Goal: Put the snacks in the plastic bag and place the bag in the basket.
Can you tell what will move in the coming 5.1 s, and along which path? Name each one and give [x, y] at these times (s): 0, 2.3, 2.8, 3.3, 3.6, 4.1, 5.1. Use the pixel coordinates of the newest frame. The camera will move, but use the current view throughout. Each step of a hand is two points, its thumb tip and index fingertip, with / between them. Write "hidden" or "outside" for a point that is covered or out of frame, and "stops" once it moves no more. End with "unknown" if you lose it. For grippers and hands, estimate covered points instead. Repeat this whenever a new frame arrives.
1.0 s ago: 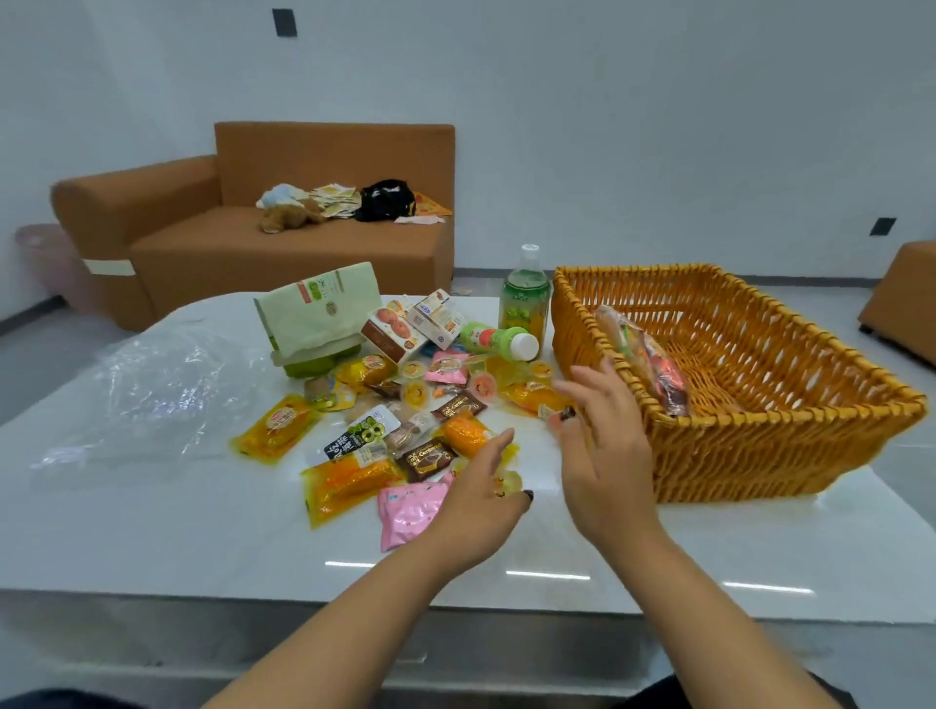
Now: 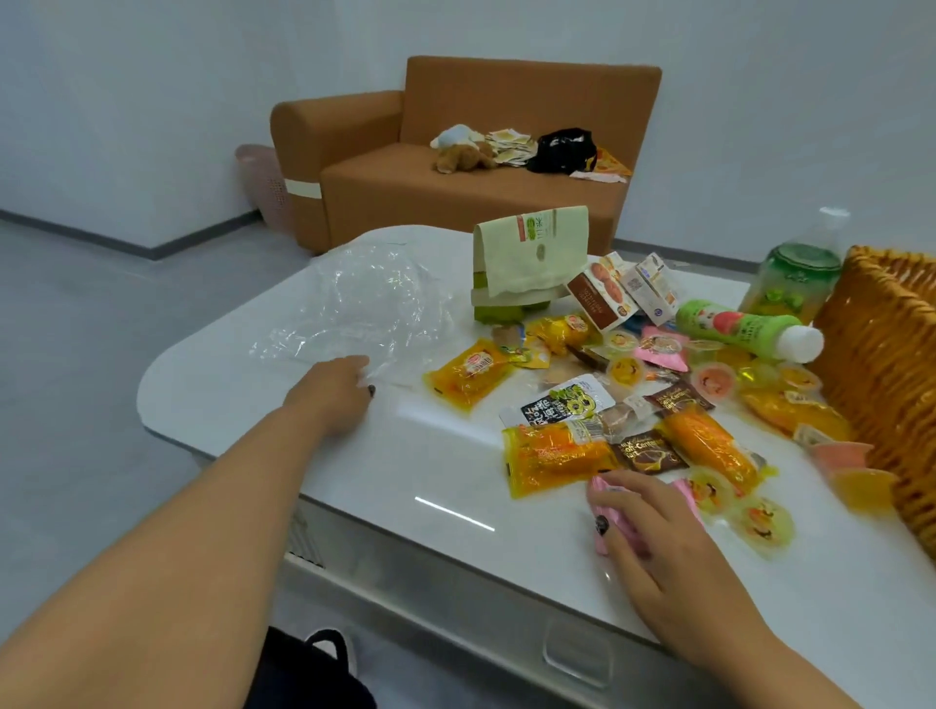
clear plastic bag with white lettering: [348, 319] hidden outside outside outside [922, 659] [603, 414]
yellow wrapped bread roll: [709, 446] [709, 446] [709, 446] [709, 446] [709, 446] [709, 446] [787, 416]

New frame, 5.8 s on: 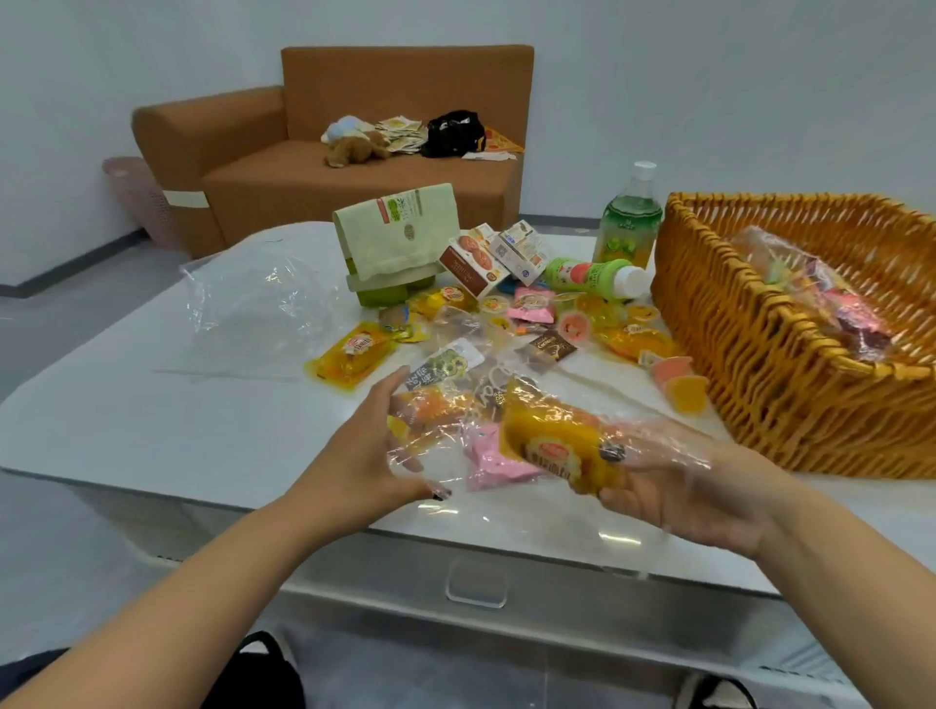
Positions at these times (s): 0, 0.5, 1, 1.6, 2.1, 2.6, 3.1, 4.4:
clear plastic bag with white lettering: [534, 446] [604, 459] [576, 469] [405, 320] [326, 317] [353, 321] [464, 367] [554, 396]
yellow wrapped bread roll: [559, 441] [486, 466] [445, 512] [309, 396] [244, 395] [250, 406] [368, 432] [468, 438]
yellow wrapped bread roll: [431, 409] [431, 409] [431, 409] [431, 409] [416, 414] [536, 360] [581, 394] [474, 384]
left hand: [455, 495]/[419, 362] [486, 534]/[472, 424] [485, 480]/[469, 425] [322, 350]/[322, 329] [257, 339]/[254, 326] [275, 346]/[271, 322] [389, 383]/[373, 335] [477, 378]/[468, 355]
right hand: [633, 483]/[565, 436] [521, 458]/[498, 452] [484, 489]/[483, 494] [495, 326]/[482, 318] [410, 428]/[399, 379] [550, 330]/[520, 325] [580, 402]/[569, 371] [547, 388]/[535, 366]

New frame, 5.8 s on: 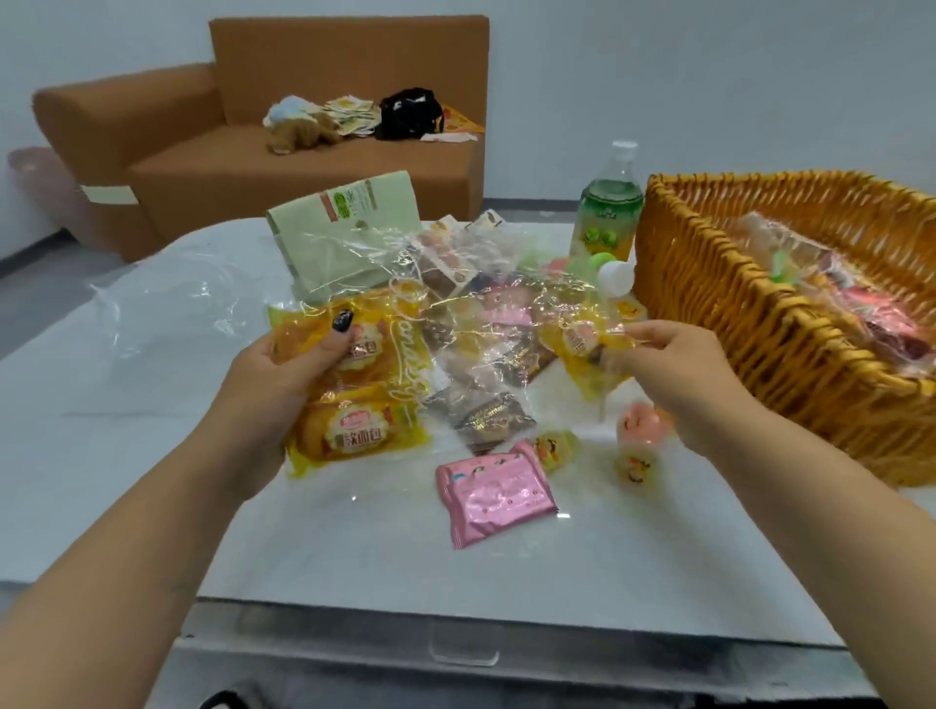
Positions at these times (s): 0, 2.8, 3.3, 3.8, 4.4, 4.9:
clear plastic bag with white lettering: [446, 351] hidden [534, 481] [551, 500] [571, 536] [452, 385]
yellow wrapped bread roll: [355, 427] hidden [408, 569] [424, 595] [435, 616] [360, 505]
yellow wrapped bread roll: [355, 348] hidden [427, 484] [435, 504] [445, 519] [350, 422]
yellow wrapped bread roll: [582, 341] hidden [468, 401] [454, 413] [459, 430] [331, 342]

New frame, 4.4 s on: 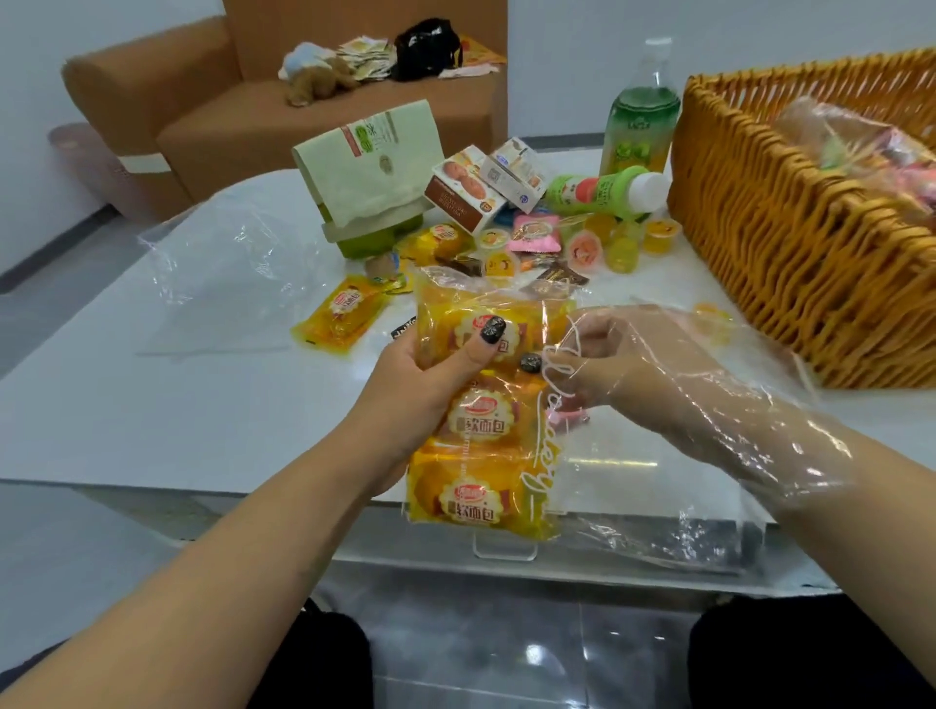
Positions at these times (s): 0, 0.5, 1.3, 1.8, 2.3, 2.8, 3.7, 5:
clear plastic bag with white lettering: [600, 424] [481, 295] [150, 302] [145, 307] [360, 359] [414, 332] [448, 328] [287, 264]
yellow wrapped bread roll: [475, 496] [402, 410] [171, 413] [172, 423] [295, 473] [354, 436] [372, 442] [297, 374]
yellow wrapped bread roll: [480, 414] [387, 336] [101, 367] [106, 376] [271, 403] [331, 363] [353, 367] [241, 329]
yellow wrapped bread roll: [490, 330] [365, 258] [8, 320] [20, 336] [240, 325] [297, 283] [320, 284] [170, 298]
yellow wrapped bread roll: [342, 313] [337, 314] [331, 315] [346, 316] [548, 278] [513, 300] [479, 341] [331, 257]
left hand: [498, 338]/[492, 318] [370, 253]/[377, 264] [29, 303]/[59, 323] [37, 313]/[87, 331] [241, 328]/[260, 331] [301, 286]/[312, 290] [321, 286]/[340, 284] [188, 279]/[231, 289]
right hand: [509, 350]/[536, 361] [576, 259]/[558, 257] [331, 292]/[373, 282] [326, 325]/[368, 300] [519, 269]/[516, 264] [507, 286]/[495, 296] [506, 344]/[495, 318] [449, 285]/[436, 288]

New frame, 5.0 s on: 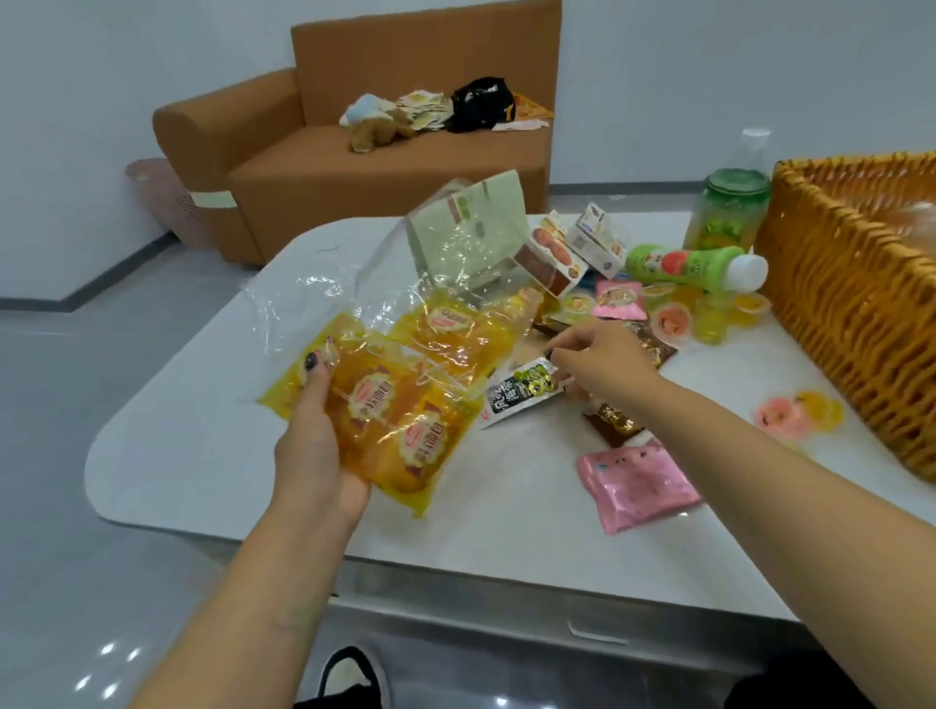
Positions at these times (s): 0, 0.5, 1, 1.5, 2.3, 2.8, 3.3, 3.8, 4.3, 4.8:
clear plastic bag with white lettering: [417, 336] [436, 323] [457, 309] [538, 346] [644, 415] [618, 414] [625, 420] [564, 347] [581, 360] [549, 333]
yellow wrapped bread roll: [420, 441] [441, 435] [464, 428] [516, 463] [571, 509] [555, 513] [542, 515] [524, 469] [587, 453] [572, 480]
yellow wrapped bread roll: [371, 396] [390, 387] [409, 377] [474, 406] [555, 443] [539, 448] [522, 449] [490, 408] [543, 413] [573, 441]
yellow wrapped bread roll: [313, 365] [329, 348] [346, 329] [429, 347] [540, 368] [519, 374] [502, 373] [452, 355] [501, 376] [573, 408]
yellow wrapped bread roll: [456, 330] [475, 322] [497, 312] [577, 352] [669, 444] [658, 467] [639, 458] [605, 355] [614, 344] [594, 357]
yellow wrapped bread roll: hidden hidden hidden [717, 325] [729, 376] [665, 386] [626, 383] [519, 297] [541, 305] [593, 320]

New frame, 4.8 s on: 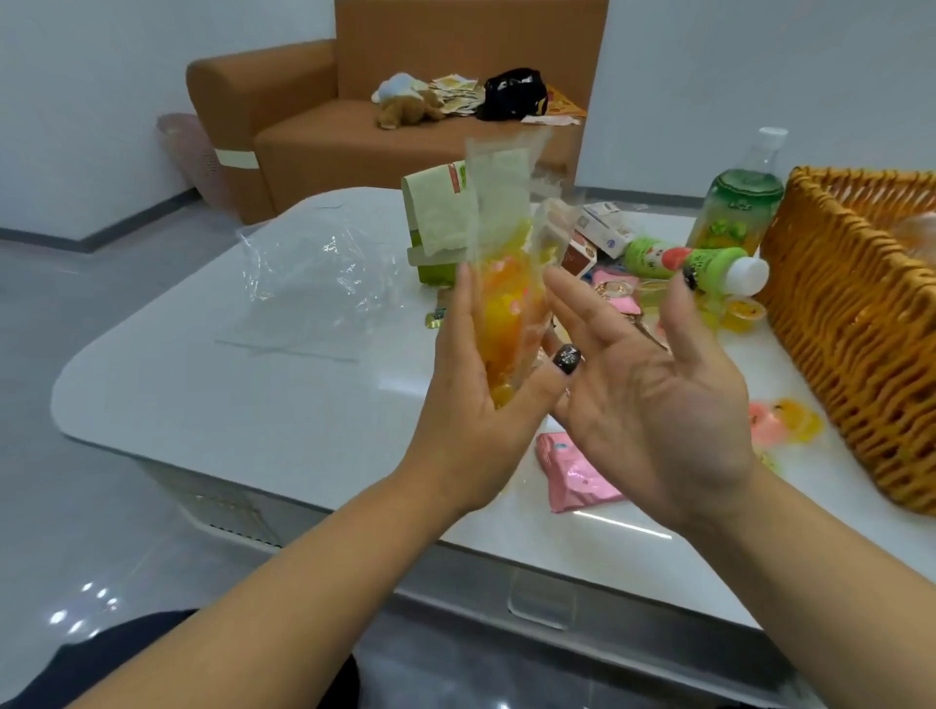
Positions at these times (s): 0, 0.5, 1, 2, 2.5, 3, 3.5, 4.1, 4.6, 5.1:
clear plastic bag with white lettering: [509, 285] [536, 339] [587, 487] [592, 516] [608, 509] [591, 499] [574, 499] [588, 485] [587, 532] [578, 541]
yellow wrapped bread roll: [518, 444] [485, 469] [511, 554] [508, 585] [516, 572] [505, 570] [491, 568] [505, 534] [508, 575] [487, 577]
yellow wrapped bread roll: [525, 406] [553, 442] [593, 546] [588, 589] [595, 583] [585, 576] [568, 572] [581, 539] [582, 570] [564, 572]
yellow wrapped bread roll: [528, 370] [614, 419] [675, 545] [673, 596] [684, 596] [673, 585] [648, 573] [664, 543] [669, 570] [657, 572]
yellow wrapped bread roll: [557, 322] [522, 327] [567, 423] [559, 464] [569, 467] [551, 456] [533, 450] [547, 424] [539, 452] [526, 463]
yellow wrapped bread roll: [569, 289] [630, 312] [672, 423] [675, 471] [695, 479] [678, 463] [646, 453] [664, 432] [637, 454] [628, 458]
left hand: [565, 347]/[491, 255] [493, 352]/[484, 276] [549, 418]/[559, 393] [498, 396]/[525, 385] [514, 411]/[527, 371] [498, 419]/[483, 397] [480, 364]/[463, 361] [478, 354]/[506, 367] [513, 424]/[494, 385] [497, 439]/[485, 409]
right hand: [653, 279]/[532, 276] [681, 332]/[681, 290] [646, 371]/[622, 379] [677, 399]/[677, 408] [763, 426]/[687, 374] [693, 386]/[682, 373] [687, 383]/[663, 348] [726, 381]/[697, 390] [683, 423]/[666, 440] [648, 445]/[632, 407]

